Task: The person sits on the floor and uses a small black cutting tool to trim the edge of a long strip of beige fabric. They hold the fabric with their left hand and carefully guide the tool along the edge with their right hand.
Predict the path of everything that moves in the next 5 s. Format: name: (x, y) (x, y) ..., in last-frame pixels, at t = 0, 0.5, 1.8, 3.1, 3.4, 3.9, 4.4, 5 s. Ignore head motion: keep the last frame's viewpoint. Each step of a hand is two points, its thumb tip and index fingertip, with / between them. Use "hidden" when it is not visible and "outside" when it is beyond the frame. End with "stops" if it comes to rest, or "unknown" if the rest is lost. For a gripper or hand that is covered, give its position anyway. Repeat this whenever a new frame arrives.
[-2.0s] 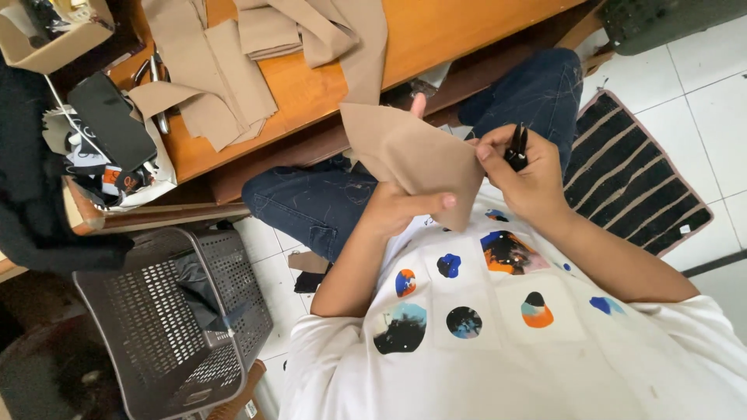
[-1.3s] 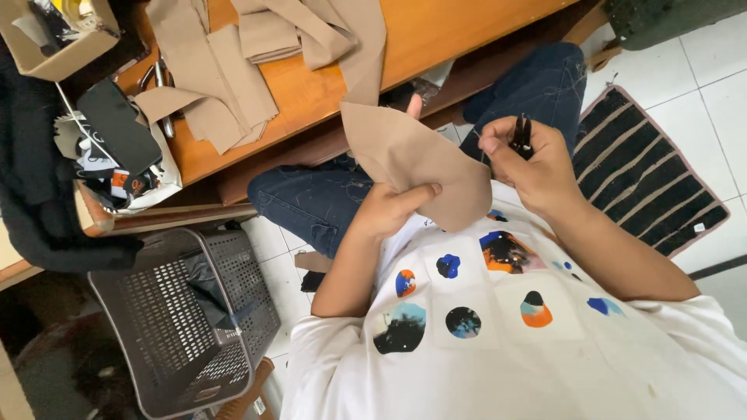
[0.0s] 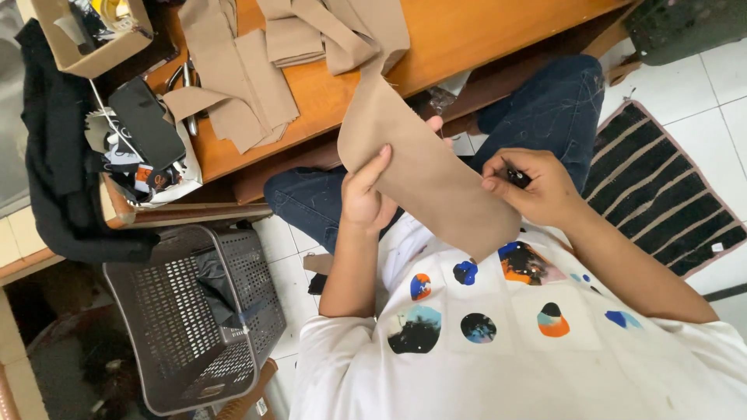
long beige fabric strip: (411, 157) (411, 145) (416, 142) (426, 135) (423, 137) (412, 142) stops
small black thread snips: (516, 177) (505, 163) (526, 136) (517, 133) (528, 119) (564, 112) (516, 165) (521, 156)
left hand: (394, 151)/(410, 113) (453, 179)/(432, 124) (471, 184)/(460, 139) (471, 202)/(467, 162) (480, 199)/(474, 153) (460, 188)/(462, 133) (458, 177)/(447, 127) (468, 191)/(462, 144)
right hand: (479, 182)/(485, 178) (460, 184)/(467, 169) (487, 134)/(486, 136) (473, 145)/(477, 137) (486, 120)/(484, 124) (530, 111)/(531, 126) (494, 181)/(480, 175) (482, 164)/(490, 166)

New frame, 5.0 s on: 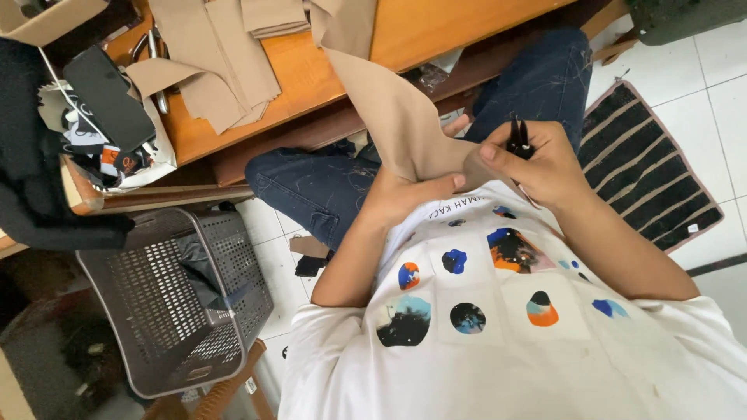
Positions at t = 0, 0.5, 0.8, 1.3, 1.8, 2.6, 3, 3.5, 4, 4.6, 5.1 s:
long beige fabric strip: (403, 123) (411, 133) (413, 134) (413, 134) (403, 127) (406, 124) (407, 123) (407, 124) (412, 121) (381, 113) (386, 114)
small black thread snips: (519, 140) (523, 149) (527, 153) (548, 126) (511, 150) (489, 164) (486, 165) (482, 163) (509, 153) (497, 180) (508, 150)
left hand: (464, 178)/(458, 126) (464, 187)/(461, 135) (466, 191)/(468, 136) (452, 184)/(464, 141) (459, 177)/(464, 154) (468, 173)/(458, 142) (464, 170)/(455, 140) (468, 168)/(460, 150) (472, 179)/(472, 153) (395, 165)/(385, 88) (421, 150)/(383, 80)
right hand: (478, 148)/(486, 150) (481, 140)/(491, 160) (485, 146)/(491, 162) (524, 112)/(518, 133) (521, 144)/(508, 163) (498, 149)/(498, 186) (491, 150)/(500, 189) (492, 150)/(497, 186) (506, 155)/(488, 150) (463, 186)/(461, 185) (466, 161)/(462, 143)

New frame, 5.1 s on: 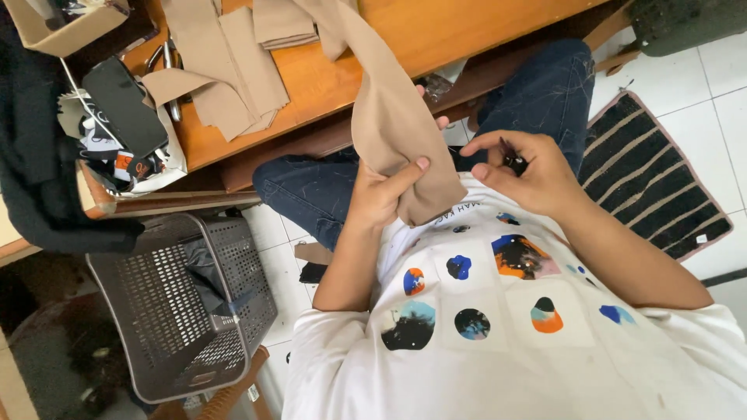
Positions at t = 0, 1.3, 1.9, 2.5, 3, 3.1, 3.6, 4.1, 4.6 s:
long beige fabric strip: (392, 123) (408, 126) (407, 122) (413, 122) (398, 125) (399, 124) (404, 126) (408, 127) (413, 127)
small black thread snips: (511, 157) (510, 133) (541, 99) (502, 176) (503, 166) (503, 160) (520, 139) (521, 134) (514, 132)
left hand: (426, 158)/(390, 90) (453, 182)/(435, 127) (444, 179)/(449, 135) (408, 141)/(410, 116) (435, 167)/(415, 131) (435, 169)/(417, 131) (437, 179)/(423, 137) (441, 182)/(431, 141) (443, 186)/(435, 145)
right hand: (470, 169)/(467, 151) (471, 139)/(472, 134) (508, 102)/(503, 78) (460, 185)/(460, 179) (463, 175)/(469, 169) (463, 174)/(467, 163) (478, 148)/(481, 144) (480, 141)/(480, 137) (472, 140)/(475, 137)

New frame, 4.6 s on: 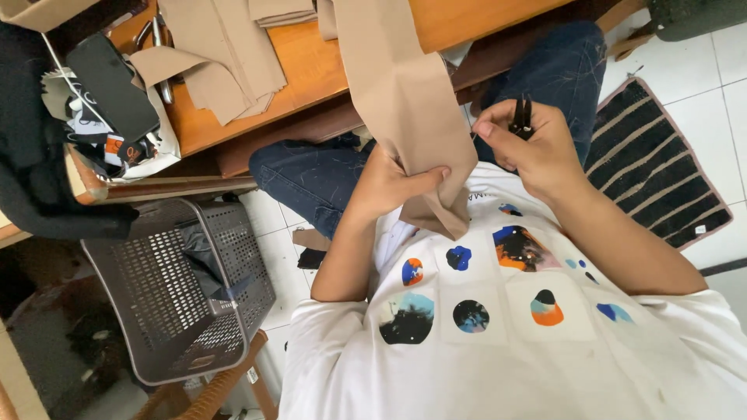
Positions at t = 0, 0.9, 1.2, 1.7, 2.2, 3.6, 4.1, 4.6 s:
small black thread snips: (521, 119) (490, 155) (488, 153) (490, 161) (491, 164) (484, 128) (480, 122) (479, 122)
left hand: (444, 175)/(437, 131) (449, 167)/(443, 131) (447, 164)/(441, 128) (449, 166)/(444, 131) (451, 165)/(445, 133) (470, 161)/(461, 116) (469, 160)/(463, 117) (473, 163)/(467, 119)
right hand: (476, 126)/(479, 124) (494, 134)/(475, 161) (495, 133)/(480, 166) (493, 129)/(482, 168) (491, 128)/(481, 168) (491, 120)/(481, 159) stops

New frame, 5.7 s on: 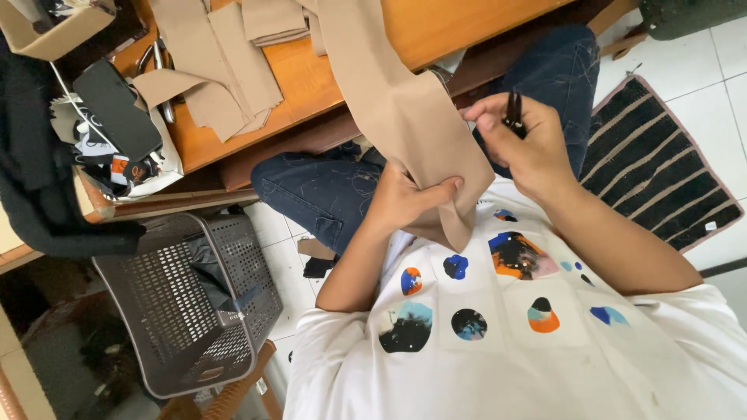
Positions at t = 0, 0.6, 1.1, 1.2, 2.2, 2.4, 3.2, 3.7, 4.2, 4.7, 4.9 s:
small black thread snips: (514, 117) (515, 110) (519, 97) (498, 108) (538, 78) (500, 102) (476, 137) (474, 138) (471, 136) (469, 133) hidden
left hand: (455, 184)/(450, 148) (462, 190)/(457, 154) (464, 187)/(458, 163) (461, 190)/(457, 156) (466, 184)/(459, 139) (456, 189)/(451, 151) (463, 177)/(452, 132) (465, 177)/(456, 135) stops
right hand: (478, 114)/(471, 112) (477, 108)/(473, 107) (477, 102)/(470, 106) (451, 119)/(457, 109) (494, 79)/(486, 78) (465, 111)/(463, 102) (486, 127)/(470, 153) (480, 127)/(466, 161) (469, 125)/(462, 165) (474, 120)/(469, 165) (478, 118)/(472, 164)

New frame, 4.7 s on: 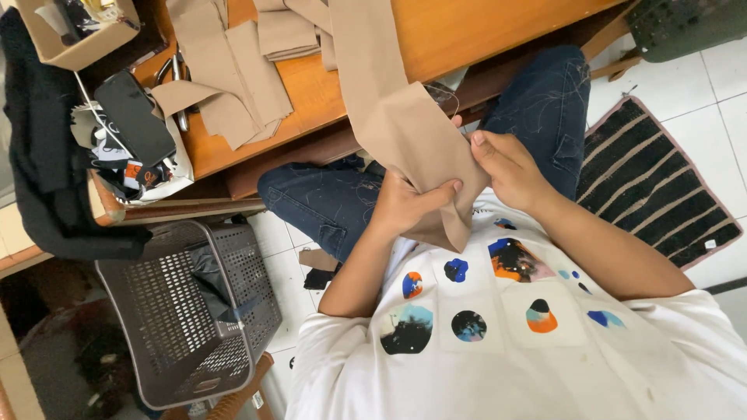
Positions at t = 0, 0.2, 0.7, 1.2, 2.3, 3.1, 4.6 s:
small black thread snips: (470, 141) hidden hidden hidden hidden hidden (497, 165)
left hand: (468, 180)/(459, 140) (468, 177)/(461, 140) (469, 183)/(462, 143) (471, 180)/(465, 141) (465, 189)/(461, 155) (464, 189)/(462, 151) (436, 175)/(435, 141)
right hand: (476, 129)/(471, 171) (479, 127)/(473, 170) (474, 126)/(462, 166) (474, 123)/(462, 166) (471, 116)/(452, 157) (470, 112)/(460, 166) (460, 167)/(470, 175)

